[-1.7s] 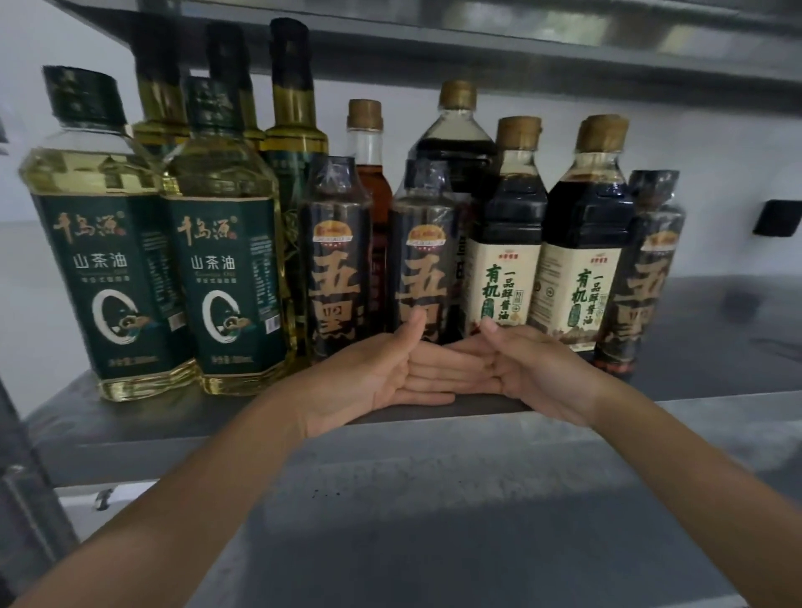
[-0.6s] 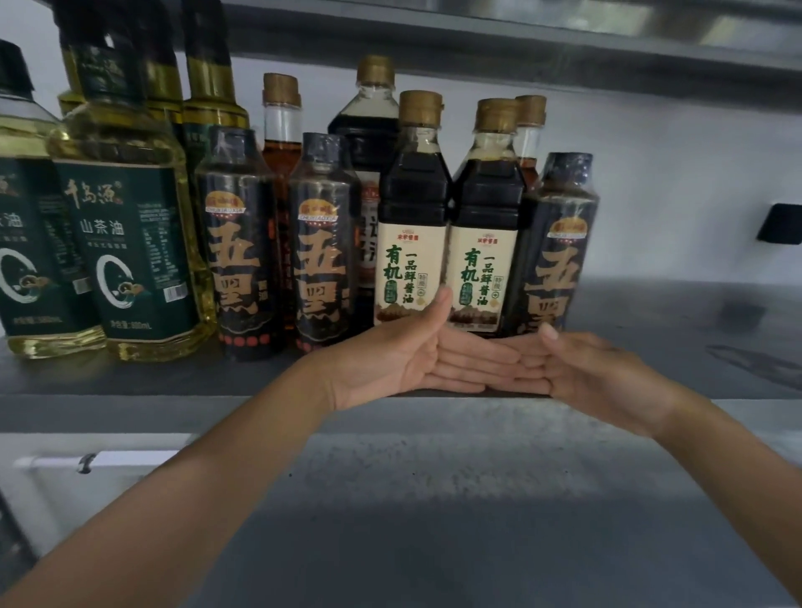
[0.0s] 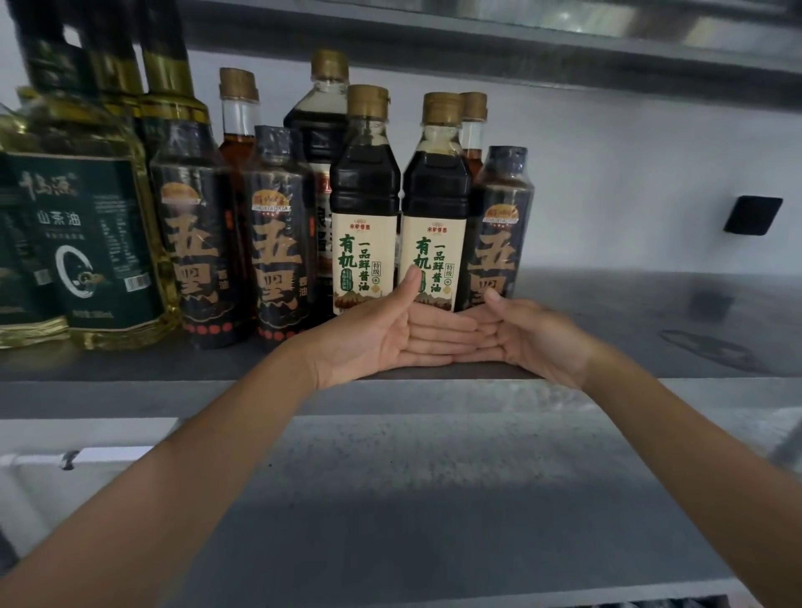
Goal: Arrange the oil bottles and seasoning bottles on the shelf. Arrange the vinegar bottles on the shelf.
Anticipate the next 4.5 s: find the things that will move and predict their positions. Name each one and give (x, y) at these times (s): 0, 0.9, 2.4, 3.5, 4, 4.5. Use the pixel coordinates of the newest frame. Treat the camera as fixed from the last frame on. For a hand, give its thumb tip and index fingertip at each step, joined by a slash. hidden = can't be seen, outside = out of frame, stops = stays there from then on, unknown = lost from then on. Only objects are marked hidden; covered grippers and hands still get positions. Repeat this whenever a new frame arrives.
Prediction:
left hand: (422, 271)/(475, 330) (701, 418)/(687, 349) outside outside outside outside
right hand: (481, 296)/(439, 326) (776, 447)/(781, 365) outside outside outside outside

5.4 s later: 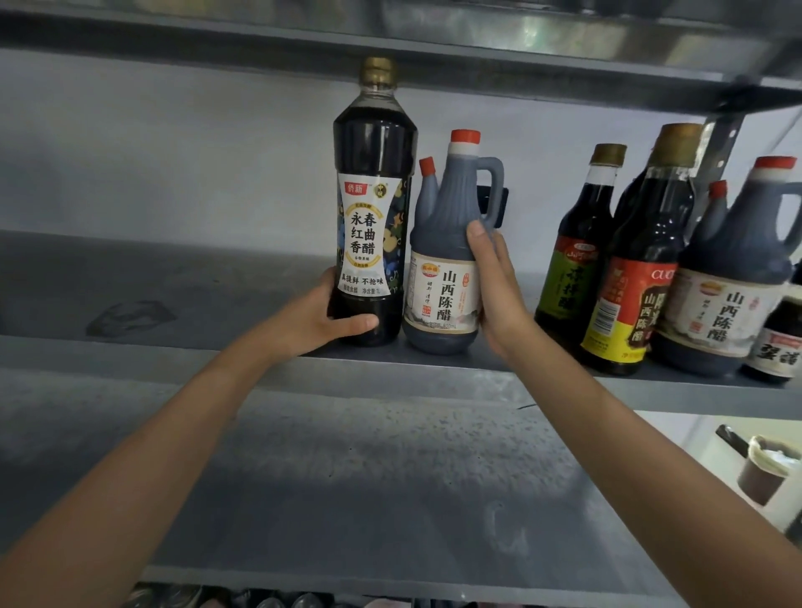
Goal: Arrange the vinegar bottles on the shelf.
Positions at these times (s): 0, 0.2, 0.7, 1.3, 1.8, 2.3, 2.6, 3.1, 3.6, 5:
grey vinegar jug with red cap: (733, 276) (733, 276) (733, 276) (733, 276) (730, 277) (673, 285) (562, 267) (538, 262) (537, 260) (542, 250)
CUCU bottle with red and yellow label: (639, 259) (639, 259) (639, 259) (603, 263) (596, 268) (556, 265) (438, 232) (280, 231) (306, 233) (304, 233)
left hand: (381, 320)/(364, 265) (369, 318)/(333, 264) (538, 383)/(516, 353) (619, 347)/(575, 314) (619, 361)/(571, 316) (566, 373)/(532, 322) (465, 351)/(432, 305) (322, 340)/(296, 294) (317, 331)/(317, 289) (502, 376)/(530, 319)
right hand: (465, 223)/(467, 223) (468, 260)/(463, 264) (613, 343)/(646, 302) (755, 256)/(761, 225) (717, 161)/(769, 158) (706, 137)/(694, 165) (569, 129)/(571, 161) (542, 131)/(541, 158) (538, 133)/(540, 159) (597, 317)/(623, 285)

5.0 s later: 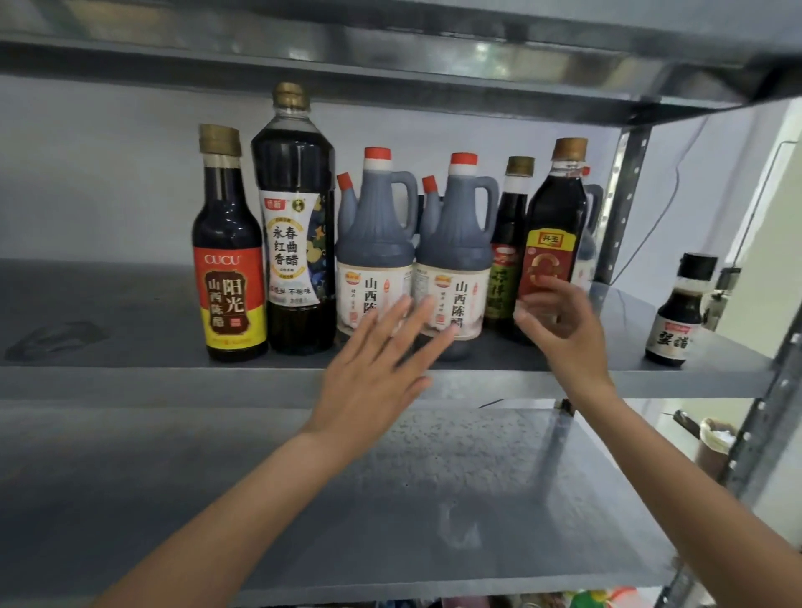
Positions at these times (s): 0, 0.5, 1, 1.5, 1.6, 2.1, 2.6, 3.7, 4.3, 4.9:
grey vinegar jug with red cap: (586, 238) (586, 238) (586, 238) (586, 238) (586, 238) (586, 238) (586, 238) (586, 238) (591, 256) (602, 260)
square vinegar bottle with maroon label: (551, 244) (553, 247) (562, 258) (367, 231) (289, 209) (125, 221) (148, 230) (164, 240) stops
left hand: (428, 373)/(446, 319) (479, 341)/(492, 291) (502, 335)/(476, 260) (371, 298)/(363, 258) (302, 297)/(301, 256) (142, 287)/(133, 250) (182, 307)/(170, 252) (457, 381)/(469, 335) (488, 324)/(489, 284) (495, 326)/(502, 284)
right hand: (513, 313)/(536, 283) (528, 302)/(555, 285) (531, 326)/(558, 308) (355, 333)/(381, 297) (334, 301)/(349, 284) (450, 267)/(496, 254) (450, 267)/(492, 254) (463, 349)/(466, 313) (534, 305)/(570, 273) (540, 324)/(559, 294)

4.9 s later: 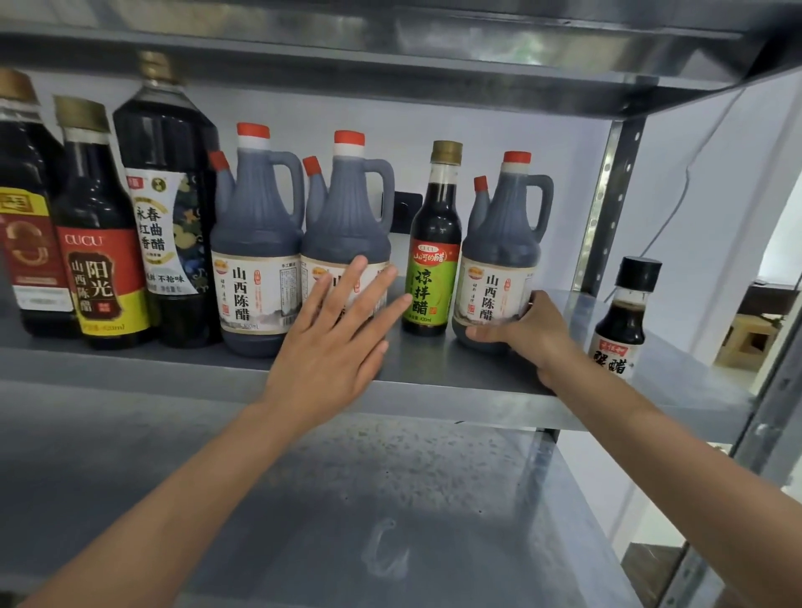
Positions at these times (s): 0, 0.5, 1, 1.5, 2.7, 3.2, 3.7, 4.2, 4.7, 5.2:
grey vinegar jug with red cap: (500, 258) (464, 266) (434, 262) stops
vinegar bottle with green label: (434, 244) (434, 244) (434, 244) (434, 244) (455, 240) (441, 239) (427, 239) (465, 248) (495, 257) (501, 263)
left hand: (385, 330)/(401, 283) (398, 340)/(402, 275) (402, 352)/(414, 289) (398, 348)/(413, 288) (454, 331)/(441, 257) (460, 329)/(434, 262) (461, 327)/(437, 262) (464, 326)/(434, 261) (477, 323)/(442, 263) (464, 316)/(436, 262)
right hand: (462, 333)/(499, 301) (432, 354)/(471, 307) (444, 372)/(444, 312) (466, 341)/(464, 312) (454, 331)/(458, 311) (447, 310)/(436, 299) (416, 315)/(410, 304) (455, 321)/(464, 307) (467, 332)/(483, 309) (483, 337)/(487, 299)

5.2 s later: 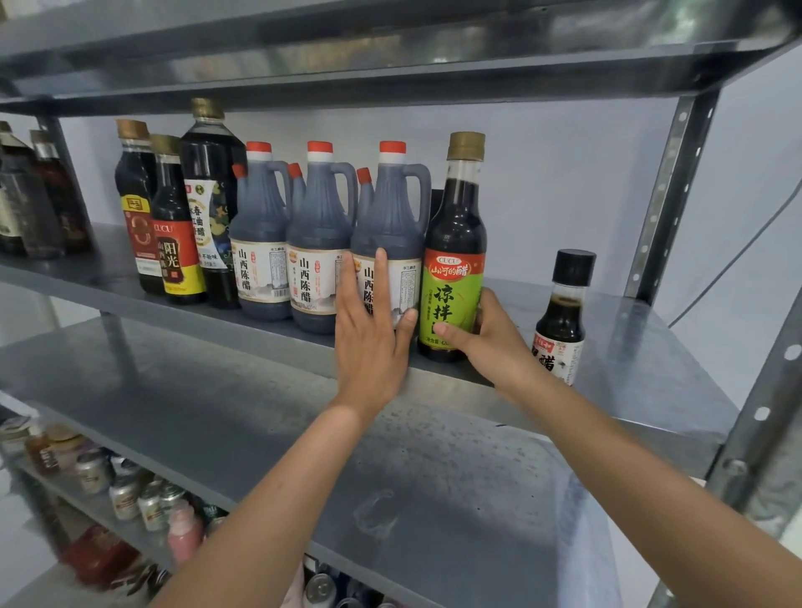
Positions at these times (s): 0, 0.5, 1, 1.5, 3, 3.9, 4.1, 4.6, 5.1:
small vinegar bottle with black cap: (561, 320) (561, 320) (561, 320) (510, 306) (495, 300) (487, 292) (484, 291) hidden hidden
left hand: (410, 300)/(377, 249) (428, 306)/(377, 251) (428, 309)/(378, 251) (429, 309)/(378, 253) (428, 311)/(378, 255) (429, 310)/(382, 255) (430, 310)/(382, 255) (415, 314)/(383, 258) (205, 272)/(273, 282)
right hand: (431, 322)/(449, 289) (432, 326)/(450, 286) (527, 361)/(617, 285) (494, 348)/(508, 300) (497, 342)/(499, 306) (512, 267)/(469, 296) (499, 264)/(456, 285) (487, 274)/(466, 279) (322, 267)/(310, 287)

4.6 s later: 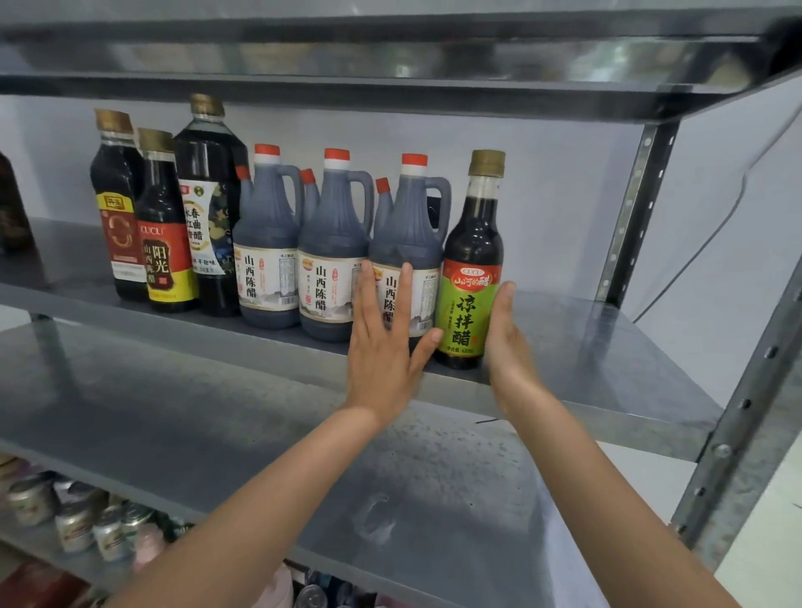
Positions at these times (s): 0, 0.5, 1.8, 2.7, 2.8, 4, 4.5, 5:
left hand: (437, 322)/(403, 266) (217, 280)/(281, 290) (137, 242)/(227, 303) (116, 222)/(195, 279) (118, 222)/(197, 278) (200, 238)/(272, 302) (300, 258)/(358, 321) (334, 265)/(396, 333)
right hand: (506, 283)/(476, 286) (363, 279)/(333, 296) (248, 263)/(223, 298) (220, 254)/(193, 282) (220, 254)/(196, 282) (299, 269)/(267, 300) (374, 284)/(346, 314) (414, 300)/(392, 329)

